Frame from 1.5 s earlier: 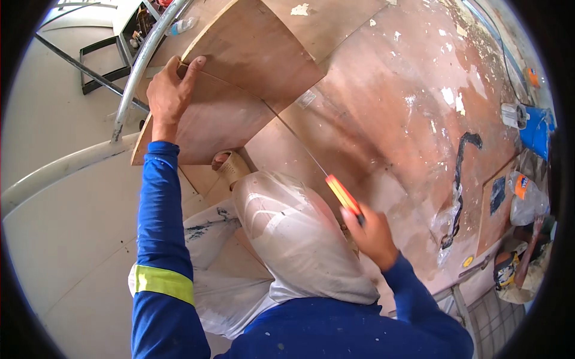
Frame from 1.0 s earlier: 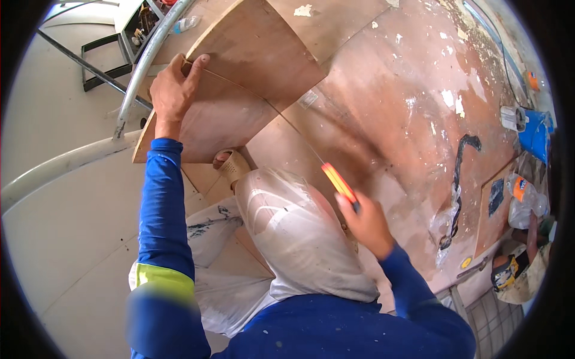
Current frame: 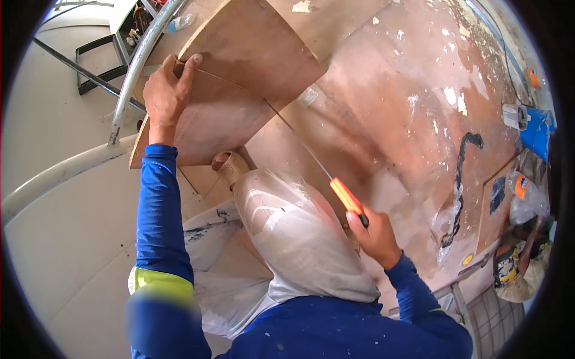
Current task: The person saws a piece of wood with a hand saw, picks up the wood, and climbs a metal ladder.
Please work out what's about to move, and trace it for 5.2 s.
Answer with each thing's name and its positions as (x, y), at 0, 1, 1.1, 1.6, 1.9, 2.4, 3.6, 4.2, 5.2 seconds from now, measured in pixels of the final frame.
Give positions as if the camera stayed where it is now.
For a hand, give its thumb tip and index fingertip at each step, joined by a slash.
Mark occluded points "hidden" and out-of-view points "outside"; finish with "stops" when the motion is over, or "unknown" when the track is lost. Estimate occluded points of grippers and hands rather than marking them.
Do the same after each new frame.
hand saw with orange handle: (330, 178) (326, 166) (313, 155) (323, 166) (281, 128) (287, 130) (335, 180) (328, 169) (338, 183)
right hand: (343, 207)/(342, 197) (333, 187)/(334, 177) (323, 177)/(325, 168) (335, 191)/(335, 181) (300, 155)/(303, 150) (305, 159)/(312, 159) (346, 205)/(346, 196) (339, 194)/(339, 184) (347, 204)/(348, 196)

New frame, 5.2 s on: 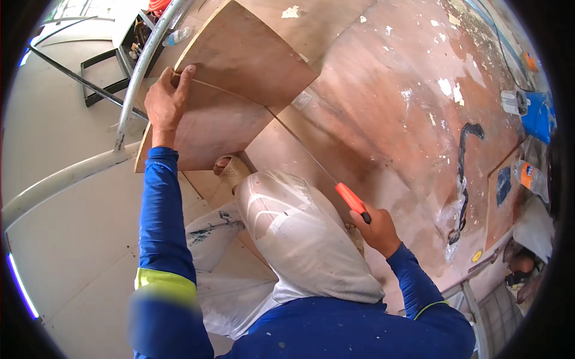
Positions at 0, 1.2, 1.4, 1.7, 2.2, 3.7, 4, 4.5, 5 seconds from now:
plywood board: (228, 92) (227, 92) (225, 93) (234, 88) (232, 91) (232, 90) (223, 96) (232, 104) (228, 98)
hand saw with orange handle: (334, 181) (312, 141) (307, 153) (282, 118) (296, 130) (309, 135) (322, 170) (293, 145) (297, 140)
left hand: (193, 64)/(178, 83) (191, 68)/(176, 86) (187, 68)/(173, 87) (194, 63)/(179, 80) (194, 65)/(179, 84) (192, 62)/(176, 83) (187, 70)/(172, 89) (198, 75)/(180, 92) (206, 71)/(189, 85)
right hand: (344, 202)/(345, 194) (326, 166)/(332, 161) (327, 181)/(330, 175) (289, 138)/(298, 141) (310, 154)/(318, 156) (330, 162)/(335, 160) (334, 193)/(338, 187) (301, 161)/(312, 165) (301, 160)/(308, 158)

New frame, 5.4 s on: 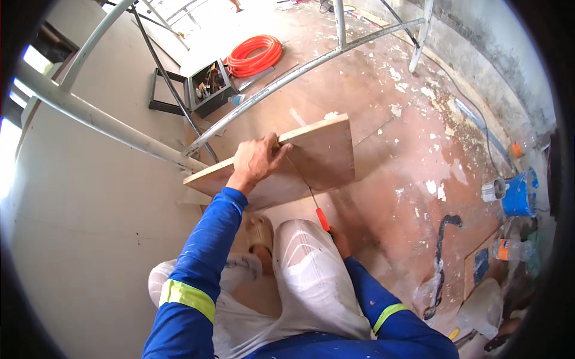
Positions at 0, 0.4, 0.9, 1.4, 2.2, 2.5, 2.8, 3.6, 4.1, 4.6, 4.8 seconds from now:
plywood board: (289, 166) (302, 144) (281, 140) (276, 139) (276, 132) (274, 119) (275, 102) (267, 99) (278, 109) (274, 112) (276, 106)
hand saw with orange handle: (320, 212) (360, 212) (317, 168) (300, 119) (312, 119) (309, 116) (302, 90) (291, 92) (309, 94) (303, 90) (302, 90)
left hand: (289, 145)/(272, 145) (310, 91)/(292, 98) (263, 76)/(257, 88) (257, 79)/(251, 84) (263, 64)/(253, 80) (261, 55)/(250, 73) (267, 63)/(253, 54) (242, 135)/(236, 111) (226, 124)/(227, 114) (255, 116)/(248, 119) (265, 96)/(262, 91)
right hand: (320, 232)/(324, 232) (359, 236)/(367, 243) (327, 202)/(343, 213) (301, 131)/(321, 162) (310, 135)/(332, 153) (305, 129)/(330, 148) (290, 91)/(309, 117) (278, 92)/(296, 120) (289, 91)/(306, 122) (287, 89)/(304, 123) (282, 85)/(299, 119)

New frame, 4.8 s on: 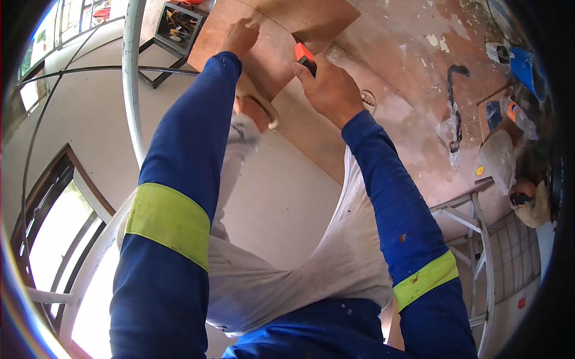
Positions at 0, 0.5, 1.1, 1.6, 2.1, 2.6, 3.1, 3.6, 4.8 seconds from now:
plywood board: (270, 27) (262, 21) (279, 27) (285, 30) (285, 24) (281, 24) (282, 27) (273, 28) (282, 22)
hand saw with orange handle: (303, 53) (288, 50) (315, 85) (306, 69) (319, 83) (320, 84) (318, 89) (301, 66) (311, 55)
left hand: (256, 28)/(248, 20) (267, 11)/outside (267, 8)/outside (273, 12)/outside (273, 7)/outside (266, 3)/outside (277, 13)/outside (275, 13)/outside (276, 9)/outside
right hand: (291, 65)/(310, 70) (294, 70)/(311, 75) (320, 141)/(340, 136) (307, 95)/(325, 102) (322, 135)/(341, 134) (327, 134)/(348, 132) (328, 150)/(348, 147) (315, 99)/(331, 102) (314, 88)/(331, 92)

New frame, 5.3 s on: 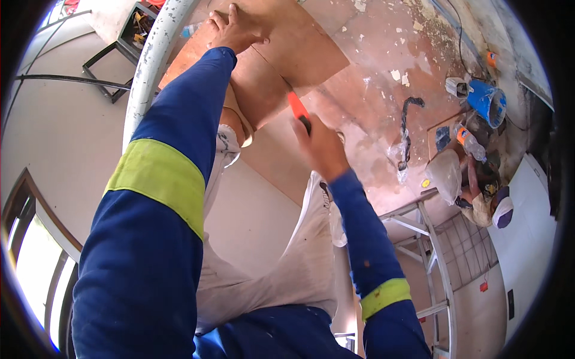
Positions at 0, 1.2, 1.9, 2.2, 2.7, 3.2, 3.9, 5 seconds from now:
plywood board: (261, 54) (243, 63) (240, 62) (243, 60) (253, 60) (242, 54) (249, 64) (253, 63)
hand saw with orange handle: (296, 102) (307, 164) (285, 112) (298, 125) (304, 117) (285, 97) (317, 165) (314, 146)
left hand: (264, 41)/(230, 5) (235, 40)/(209, 9) (240, 42)/(213, 10) (242, 39)/(215, 7) (249, 40)/(221, 9) (245, 45)/(227, 8) (247, 44)/(212, 12) (253, 42)/(217, 9)
right hand: (299, 130)/(308, 130) (307, 200)/(318, 192) (290, 145)/(302, 140) (299, 160)/(309, 153) (301, 157)/(311, 155) (295, 129)/(306, 127) (326, 208)/(333, 193) (321, 177)/(329, 172)

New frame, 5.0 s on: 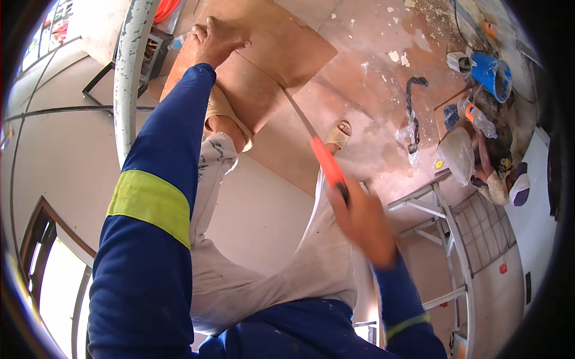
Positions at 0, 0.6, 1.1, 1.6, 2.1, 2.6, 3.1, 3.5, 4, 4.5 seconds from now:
plywood board: (253, 63) (266, 58) (262, 60) (240, 63) (243, 59) (247, 61) (242, 63) (256, 57) (252, 60) (245, 59)
hand saw with orange handle: (316, 144) (301, 99) (297, 97) (309, 151) (300, 123) (296, 114) (294, 114) (300, 100) (294, 100) (293, 104)
left hand: (250, 43)/(209, 15) (254, 41)/(214, 13) (258, 44)/(218, 18) (261, 67)/(219, 40) (259, 65)/(222, 37) (259, 63)/(220, 33) (254, 63)/(216, 33) (261, 61)/(221, 30) stops
right hand: (324, 176)/(334, 169) (303, 125)/(314, 123) (295, 114)/(309, 115) (324, 197)/(333, 185) (313, 154)/(321, 149) (309, 149)/(317, 142) (309, 149)/(317, 143) (303, 126)/(312, 125) (299, 128)/(308, 127) (306, 134)/(315, 132)

